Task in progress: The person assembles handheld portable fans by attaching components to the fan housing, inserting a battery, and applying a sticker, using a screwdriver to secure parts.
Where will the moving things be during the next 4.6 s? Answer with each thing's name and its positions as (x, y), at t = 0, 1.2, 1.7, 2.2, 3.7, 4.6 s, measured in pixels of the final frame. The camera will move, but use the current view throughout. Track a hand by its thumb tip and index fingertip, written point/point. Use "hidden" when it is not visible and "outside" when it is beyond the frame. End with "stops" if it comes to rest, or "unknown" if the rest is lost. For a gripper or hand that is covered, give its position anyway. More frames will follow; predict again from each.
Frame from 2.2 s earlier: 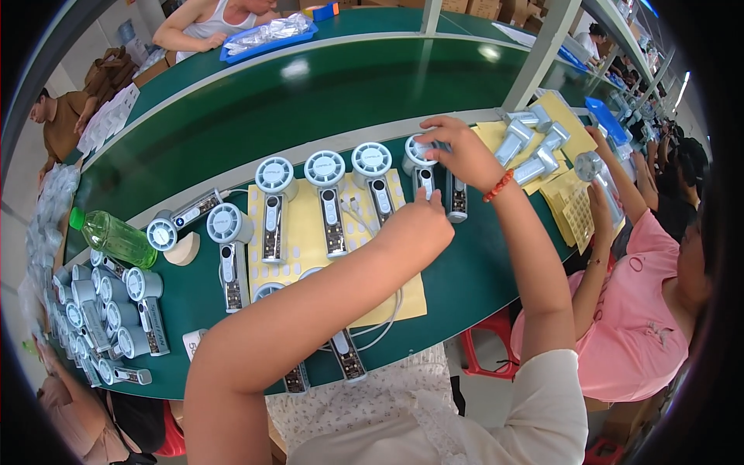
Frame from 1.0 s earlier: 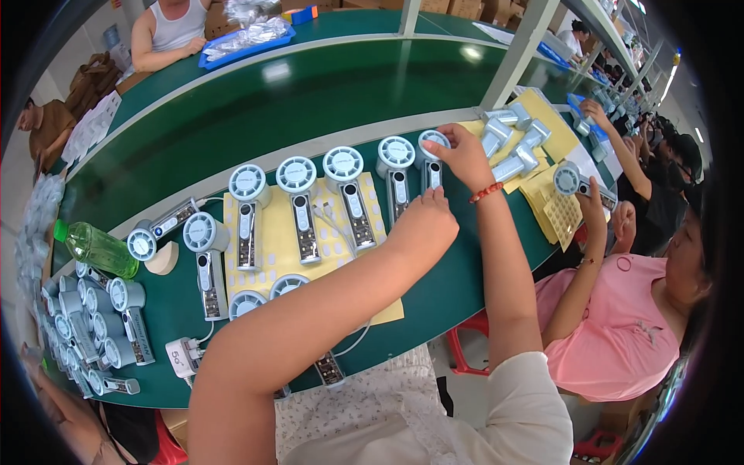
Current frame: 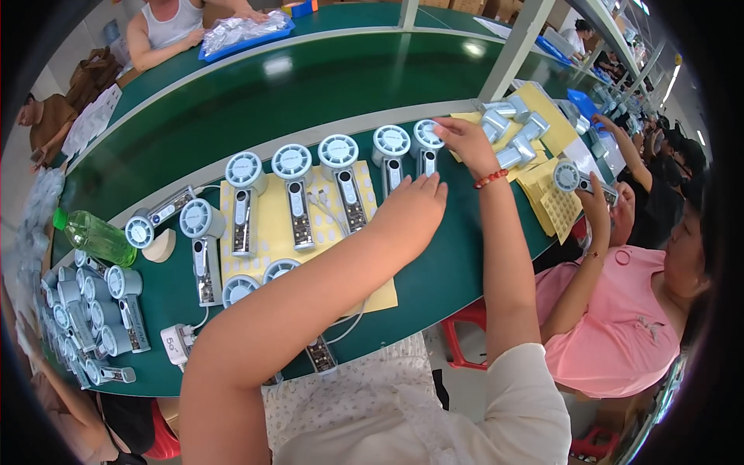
light blue handheld fan: (314, 344) (308, 301) (272, 325) (246, 318) (204, 251) (189, 132)
light blue handheld fan: (241, 291) (241, 291) (241, 291) (241, 291) (241, 291) (270, 322)
white charging cable: (352, 324) (345, 334) (273, 416) (297, 435) hidden (296, 342)
left hand: (429, 212)/(439, 186) (338, 347)/(304, 327) (242, 315)/(299, 309) (226, 292)/(267, 265) (245, 269)/(229, 240) (196, 110)/(181, 113)
right hand: (438, 126)/(438, 121) (405, 264)/(401, 250) (400, 340)/(375, 342) (341, 386)/(327, 393) (278, 336)/(279, 331) (278, 408)/(261, 366)

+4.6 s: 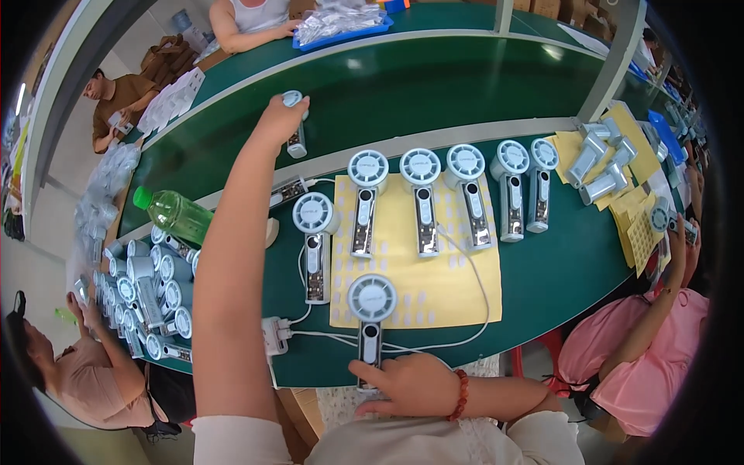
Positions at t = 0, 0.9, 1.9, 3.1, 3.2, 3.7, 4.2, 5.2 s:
light blue handheld fan: (294, 123) (260, 142) stops
light blue handheld fan: (371, 325) (302, 373) (302, 452) (302, 108) (302, 117) (274, 163) stops
light blue handheld fan: (316, 244) (316, 244) (316, 244) (316, 244) (316, 244) (316, 244) (366, 316) (373, 318)
white charging cable: (401, 350) (394, 375) (407, 374) (396, 344) (390, 343) (376, 350) (433, 352) (430, 371)
left hand: (303, 102)/(283, 103) (283, 336)/(307, 302) (324, 399)/(336, 329) (306, 120)/(287, 106) (304, 126)/(289, 114) (334, 256)/(287, 232) (365, 330)/(353, 298) (355, 312)/(390, 282)
right hand: (364, 410)/(355, 369) (413, 404)/(391, 393) (381, 397)/(366, 408) (433, 338)/(427, 331) (429, 344)/(425, 337) (434, 359)/(422, 361) (395, 388)/(414, 348) (436, 372)/(424, 392)

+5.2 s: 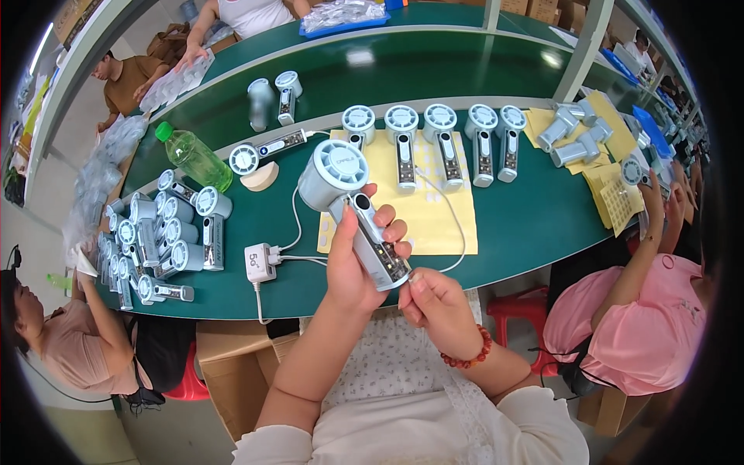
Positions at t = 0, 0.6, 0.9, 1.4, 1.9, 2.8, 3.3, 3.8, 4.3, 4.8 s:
light blue handheld fan: (355, 212) (364, 187) (341, 194) (353, 185) (293, 57) (284, 89) stops
light blue handheld fan: (358, 123) (358, 123) (358, 123) (358, 123) (358, 123) (365, 128) (334, 175) (309, 201) (312, 207) (353, 171)
white charging cable: (409, 280) (410, 286) (400, 280) (387, 269) (414, 263) (387, 265) (388, 261) (374, 286) (382, 282) (373, 269)
left hand: (339, 208)/(370, 188) (402, 233)/(393, 182) (366, 258)/(376, 203) (380, 212)/(366, 192) (305, 72)/(297, 77) (365, 166)/(347, 159) (323, 197)/(348, 174) (310, 208)/(335, 185) (316, 250)/(344, 204) (380, 197)/(369, 180)
right hand: (415, 279)/(404, 305) (415, 275)/(403, 304) (388, 300)/(378, 322) (389, 265)/(384, 277) (456, 252)/(449, 260) (427, 264)/(417, 273) (396, 267)/(378, 287) (382, 279)/(365, 305) (369, 296)/(354, 316) (388, 251)/(371, 263)

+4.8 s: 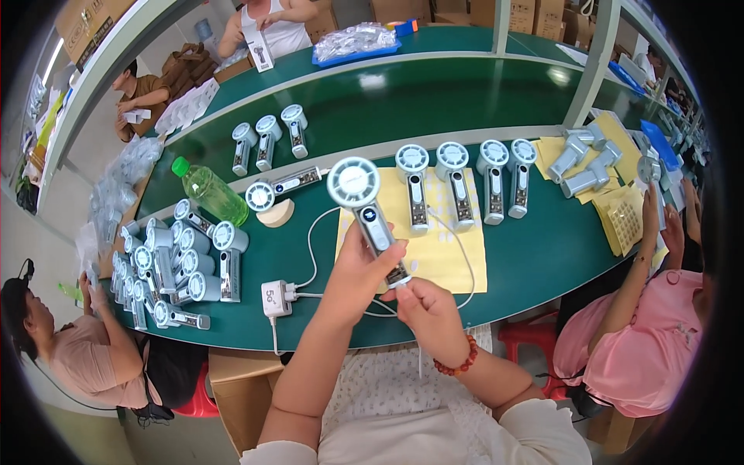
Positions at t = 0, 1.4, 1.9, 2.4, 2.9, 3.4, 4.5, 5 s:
light blue handheld fan: (369, 219) (287, 130) stops
light blue handheld fan: (415, 185) (415, 185) (423, 172) (400, 232) (365, 265) (341, 275) (344, 286) (356, 255)
white charging cable: (386, 309) (412, 325) (410, 330) (418, 345) (419, 340) (408, 348) (394, 351) (366, 327)
left hand: (394, 242)/(383, 223) (435, 192)/(400, 184) (435, 188)/(414, 189) (384, 232)/(414, 223) (364, 261)/(385, 238) (343, 283)/(365, 259) (349, 327)/(366, 290) (378, 286)/(400, 229)
right hand: (400, 293)/(384, 303) (445, 272)/(434, 283) (446, 276)/(431, 289) (436, 304)/(415, 323) (426, 340)/(402, 354) (409, 349)/(389, 361) (394, 347)/(380, 364) (407, 328)/(391, 336)

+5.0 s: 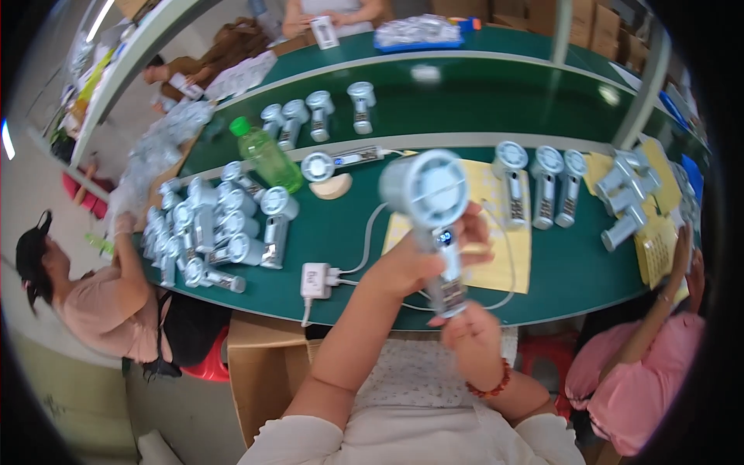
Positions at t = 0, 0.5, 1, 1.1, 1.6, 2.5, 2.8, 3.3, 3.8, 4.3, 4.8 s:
light blue handheld fan: (436, 227) (424, 82) (420, 99) (419, 97) (406, 105) stops
light blue handheld fan: (513, 183) (513, 183) (513, 183) (513, 183) (520, 179) (466, 215) (447, 227) (435, 221) (491, 143) (427, 99) (420, 102)
white charging cable: (416, 307) (440, 303) (448, 319) (448, 317) (459, 330) (457, 333) (436, 308) (421, 307) (452, 318) (452, 324) (456, 328)
left hand: (446, 262)/(468, 214) (438, 101)/(427, 102) (425, 113)/(408, 109) (428, 110)/(402, 97) (526, 193)/(499, 183) (457, 217)/(471, 198) (444, 242)/(460, 216) (437, 241)/(461, 206) (492, 162)/(484, 154) (426, 107)/(411, 105) (549, 202)/(509, 179)
right hand: (456, 313)/(437, 320) (484, 285)/(472, 294) (480, 287)/(473, 288) (479, 286)/(472, 287) (486, 282)/(479, 283) (488, 285)/(463, 302) (465, 299)/(444, 317) (451, 301)/(430, 311) (484, 248)/(476, 256) (479, 312)/(480, 309) (478, 310)/(481, 303)

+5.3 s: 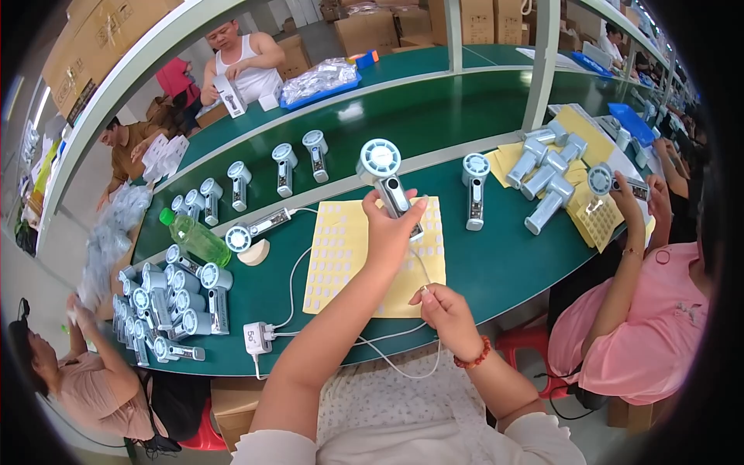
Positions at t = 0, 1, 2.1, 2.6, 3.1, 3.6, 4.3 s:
light blue handheld fan: (391, 188) (328, 242) (389, 212) (320, 141) (321, 151) stops
light blue handheld fan: (475, 189) (475, 189) (475, 189) (475, 189) (475, 189) (444, 188) (359, 241)
white charging cable: (393, 363) (370, 371) (380, 357) (387, 357) (391, 353) (405, 362) (382, 386)
left hand: (414, 199)/(390, 192) (314, 245)/(352, 229) (406, 223)/(395, 206) (332, 147)/(322, 148) (467, 179)/(427, 180) (465, 199)/(444, 190) (372, 249)/(383, 220)
right hand: (422, 297)/(413, 306) (384, 300)/(369, 320) (399, 273)/(399, 278) (444, 297)/(443, 298) (437, 301)/(437, 302) (451, 283)/(441, 289) (415, 305)/(398, 325)

